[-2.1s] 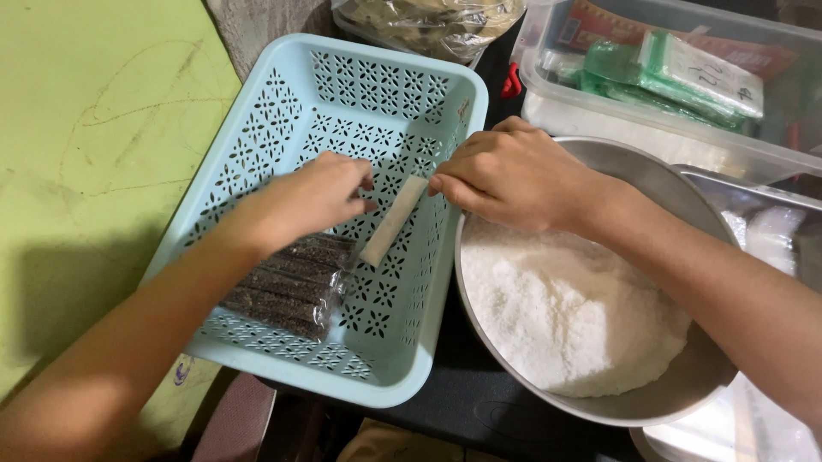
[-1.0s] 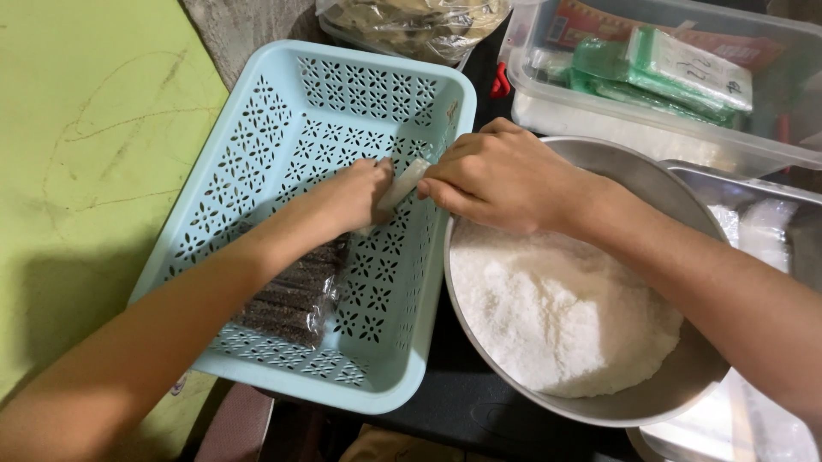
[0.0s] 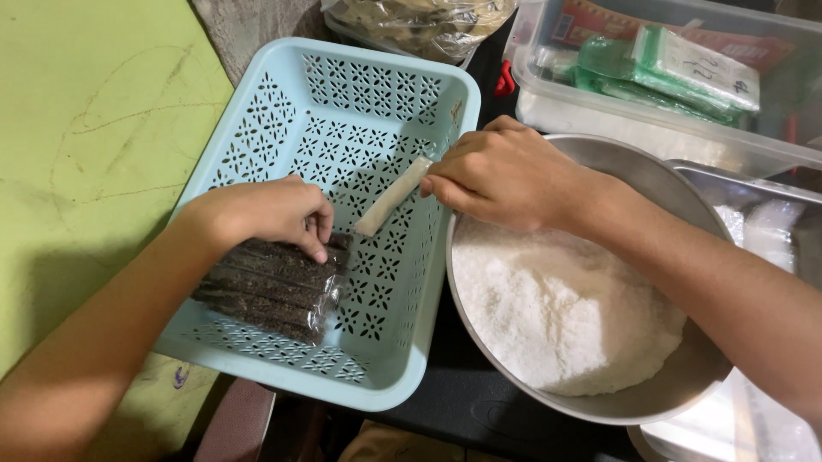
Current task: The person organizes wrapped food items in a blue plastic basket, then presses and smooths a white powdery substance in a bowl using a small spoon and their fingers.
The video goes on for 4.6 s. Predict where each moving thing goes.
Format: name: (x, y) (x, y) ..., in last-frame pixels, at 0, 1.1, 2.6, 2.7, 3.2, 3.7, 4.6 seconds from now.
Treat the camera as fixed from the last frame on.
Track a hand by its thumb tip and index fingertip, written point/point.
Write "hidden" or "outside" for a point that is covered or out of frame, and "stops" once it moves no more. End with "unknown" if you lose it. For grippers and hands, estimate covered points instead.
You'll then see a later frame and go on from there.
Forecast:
left hand: (322, 262)/(318, 250) (308, 270)/(318, 248) (320, 225)/(318, 231) (306, 218)/(311, 233) (303, 251)/(312, 245) (307, 255)/(305, 254) (320, 247)/(310, 245)

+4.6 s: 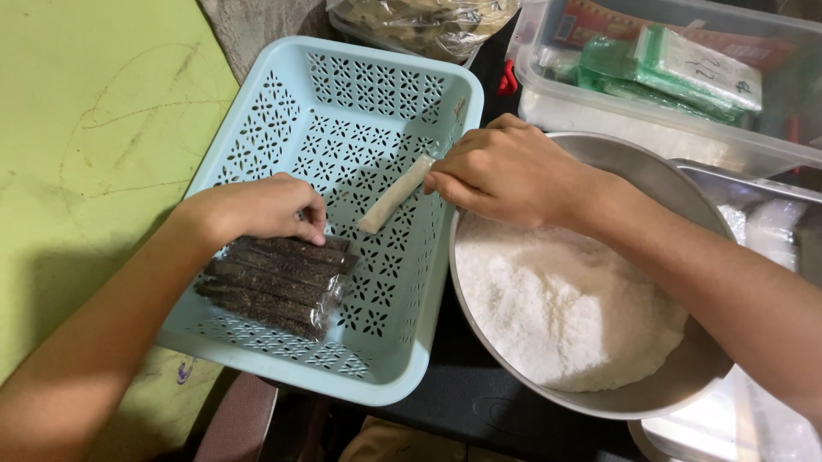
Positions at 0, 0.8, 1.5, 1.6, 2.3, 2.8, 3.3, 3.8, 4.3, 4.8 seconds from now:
small tube packet of white powder: (396, 195) (396, 195) (396, 195) (396, 195) (398, 194) (388, 178) (354, 137) (362, 141) (349, 131) (349, 136)
left hand: (322, 244)/(313, 242) (364, 264)/(360, 260) (356, 253)/(364, 239) (357, 223)/(359, 215) (372, 237)/(379, 207) (343, 197)/(370, 181) (309, 136)/(330, 128) (322, 147)/(361, 136) (328, 153)/(347, 126) (345, 148)/(356, 130)

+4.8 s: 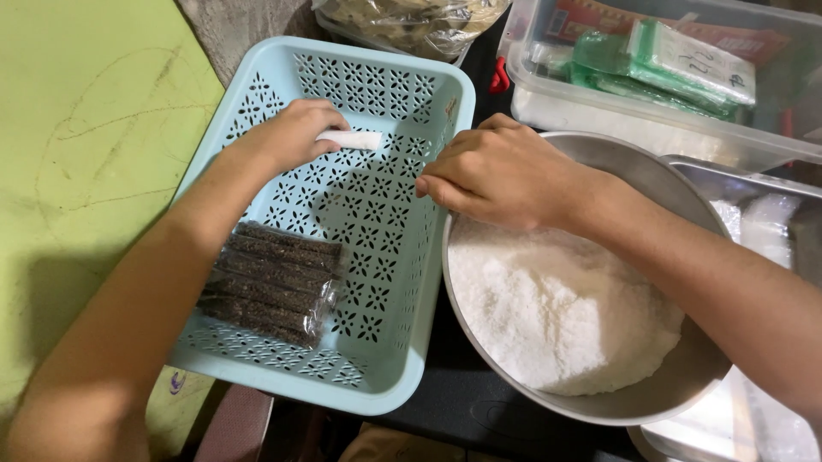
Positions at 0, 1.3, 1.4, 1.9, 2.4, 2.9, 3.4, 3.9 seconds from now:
left hand: (335, 149)/(346, 130) (386, 193)/(353, 131) (383, 187)/(354, 131) (375, 183)/(330, 124) (398, 190)/(338, 128) (402, 173)/(341, 116) (400, 180)/(372, 118) (388, 159)/(359, 106)
right hand: (419, 186)/(441, 198) (418, 186)/(452, 200) (419, 188)/(447, 201) (419, 187)/(443, 198) (418, 185)/(459, 200) (417, 187)/(459, 202) (416, 187)/(461, 200) (419, 187)/(443, 200)

